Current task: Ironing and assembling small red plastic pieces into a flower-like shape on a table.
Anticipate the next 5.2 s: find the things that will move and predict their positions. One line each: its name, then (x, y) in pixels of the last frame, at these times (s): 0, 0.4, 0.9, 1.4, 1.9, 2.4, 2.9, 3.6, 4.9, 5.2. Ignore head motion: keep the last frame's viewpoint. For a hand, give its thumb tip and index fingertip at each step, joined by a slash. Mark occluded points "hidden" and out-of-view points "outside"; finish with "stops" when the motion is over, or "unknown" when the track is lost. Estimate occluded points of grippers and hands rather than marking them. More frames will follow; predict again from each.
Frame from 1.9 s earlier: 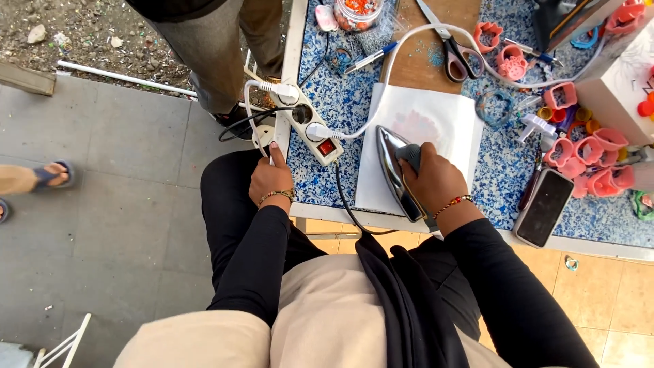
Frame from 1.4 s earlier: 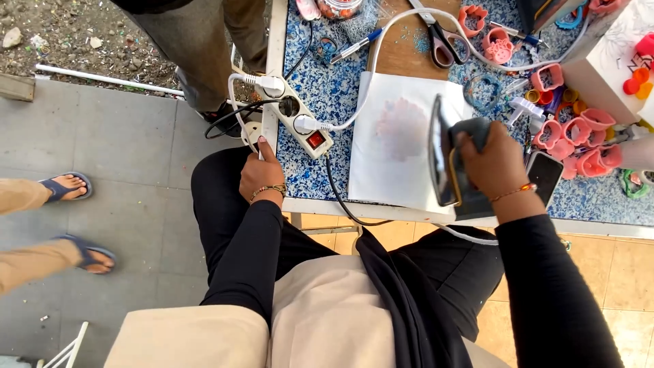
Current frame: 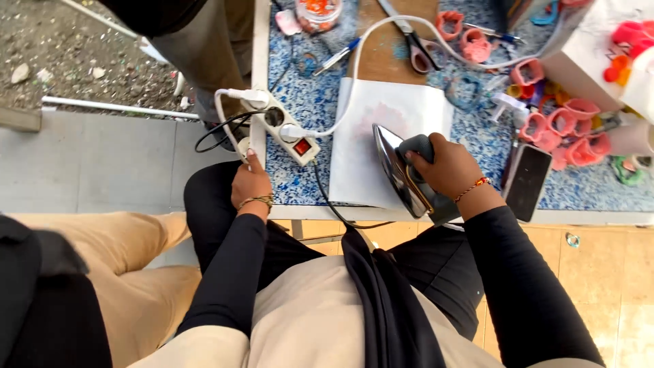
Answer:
dark grey clothes iron: (409, 174) (552, 134) (569, 158) (566, 148) stops
folded white parchment paper with melted plastic: (388, 145) (388, 145) (388, 145) (388, 145) (402, 157) (464, 114) (392, 130) (384, 144) stops
left hand: (252, 149)/(254, 163) (257, 169)/(246, 162) (344, 185)/(335, 167) (343, 186)/(334, 162) (354, 210)/(340, 190) (350, 182)/(344, 171) (339, 194)/(334, 182) (339, 223)/(341, 204) (425, 281)/(448, 246) (422, 274)/(441, 251)
right hand: (414, 154)/(434, 148) (515, 141)/(532, 143) (509, 164)/(537, 154) (414, 214)/(407, 223) (437, 193)/(434, 202) (500, 121)/(513, 108) (374, 173)/(368, 164) (511, 294)/(503, 287) (547, 278)/(457, 233) (548, 276)/(457, 233)

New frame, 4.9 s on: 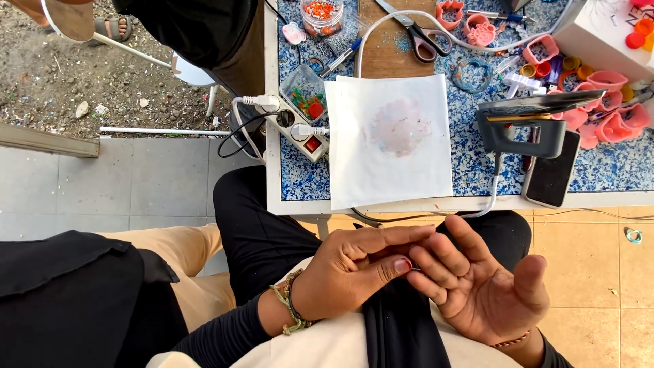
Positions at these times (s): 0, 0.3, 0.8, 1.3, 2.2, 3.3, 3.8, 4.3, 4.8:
dark grey clothes iron: (526, 121) (526, 121) (526, 121) (508, 87) (396, 145) (393, 158) stops
left hand: (405, 267)/(426, 232) (404, 261)/(422, 239) (384, 277)/(401, 215) (313, 194)/(312, 193) (337, 202)/(330, 210) (265, 170)/(274, 181) stops
right hand: (541, 258)/(446, 221) (542, 256)/(445, 221) (499, 226)/(460, 192) (511, 101)/(528, 98) (402, 130)/(424, 130) (400, 139)/(423, 141) stops

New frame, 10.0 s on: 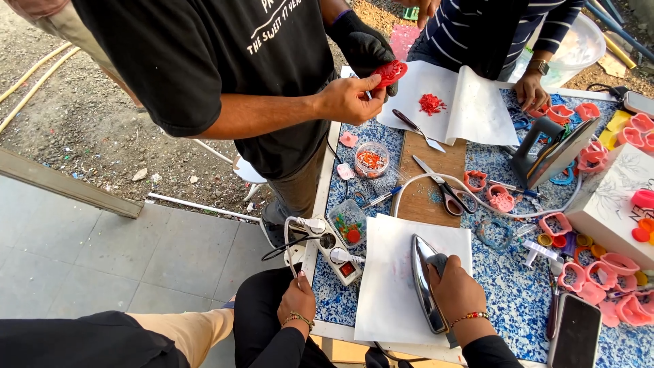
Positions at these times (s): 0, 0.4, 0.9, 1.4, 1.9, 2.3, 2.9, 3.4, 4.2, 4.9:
left hand: (302, 273)/(305, 284) (372, 224)/(358, 176) (502, 214)/(471, 106) (308, 269)/(302, 267) (293, 270)/(306, 289) (292, 271)/(306, 287) (293, 273)/(310, 293) (292, 273)/(308, 294) (294, 279)/(310, 301) (295, 272)/(307, 295)
right hand: (431, 266)/(449, 271) (427, 266)/(447, 269) (426, 263)/(445, 265) (428, 262)/(447, 265) (429, 268)/(448, 273) (429, 268)/(448, 273) (429, 268)/(446, 271) (428, 271)/(447, 275) (428, 268)/(446, 274) (425, 279)/(447, 282)

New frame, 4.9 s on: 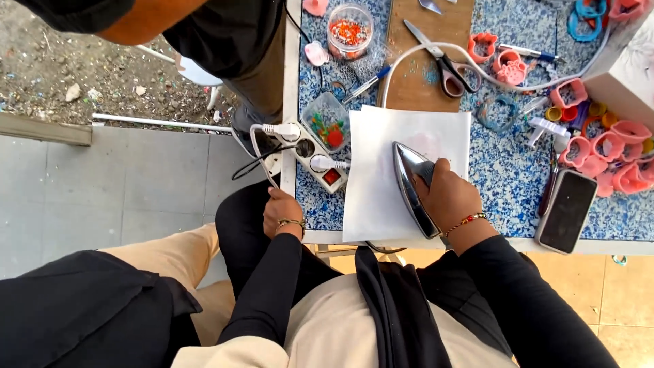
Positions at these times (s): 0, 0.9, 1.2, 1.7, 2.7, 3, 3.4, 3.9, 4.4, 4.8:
dark grey clothes iron: (417, 189) (428, 173) (433, 181) (432, 163) (404, 190) (454, 189) (438, 183) (428, 192) (435, 195) (434, 193)
right hand: (416, 178)/(440, 178) (429, 155)/(453, 155) (434, 164)/(459, 166) (433, 151)/(458, 152) (403, 177)/(424, 176) (451, 170)/(476, 173) (441, 167)/(467, 168) (431, 178)/(455, 179) (437, 177)/(459, 179) (437, 180)/(459, 183)

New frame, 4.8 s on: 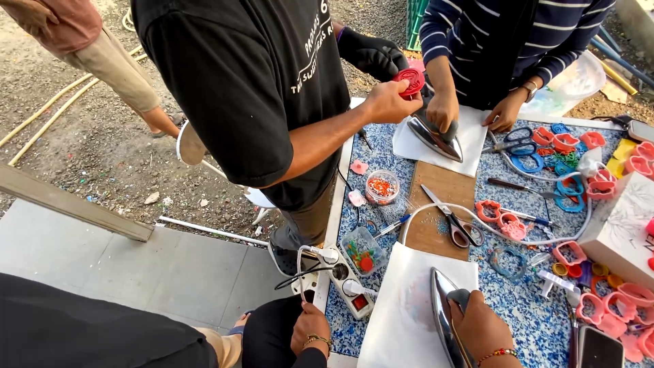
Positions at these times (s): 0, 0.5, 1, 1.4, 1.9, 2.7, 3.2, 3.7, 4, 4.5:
dark grey clothes iron: (450, 317) (450, 320) (448, 320) (448, 322) (438, 322) (489, 313) (434, 303) (428, 294) (428, 306) (435, 304)
right hand: (451, 303)/(472, 310) (452, 307)/(473, 314) (450, 306)/(471, 313) (450, 310)/(471, 317) (440, 308)/(462, 311) (489, 293)/(506, 300) (433, 285)/(454, 291) (425, 281)/(446, 285) (426, 291)/(446, 294) (434, 289)/(455, 293)

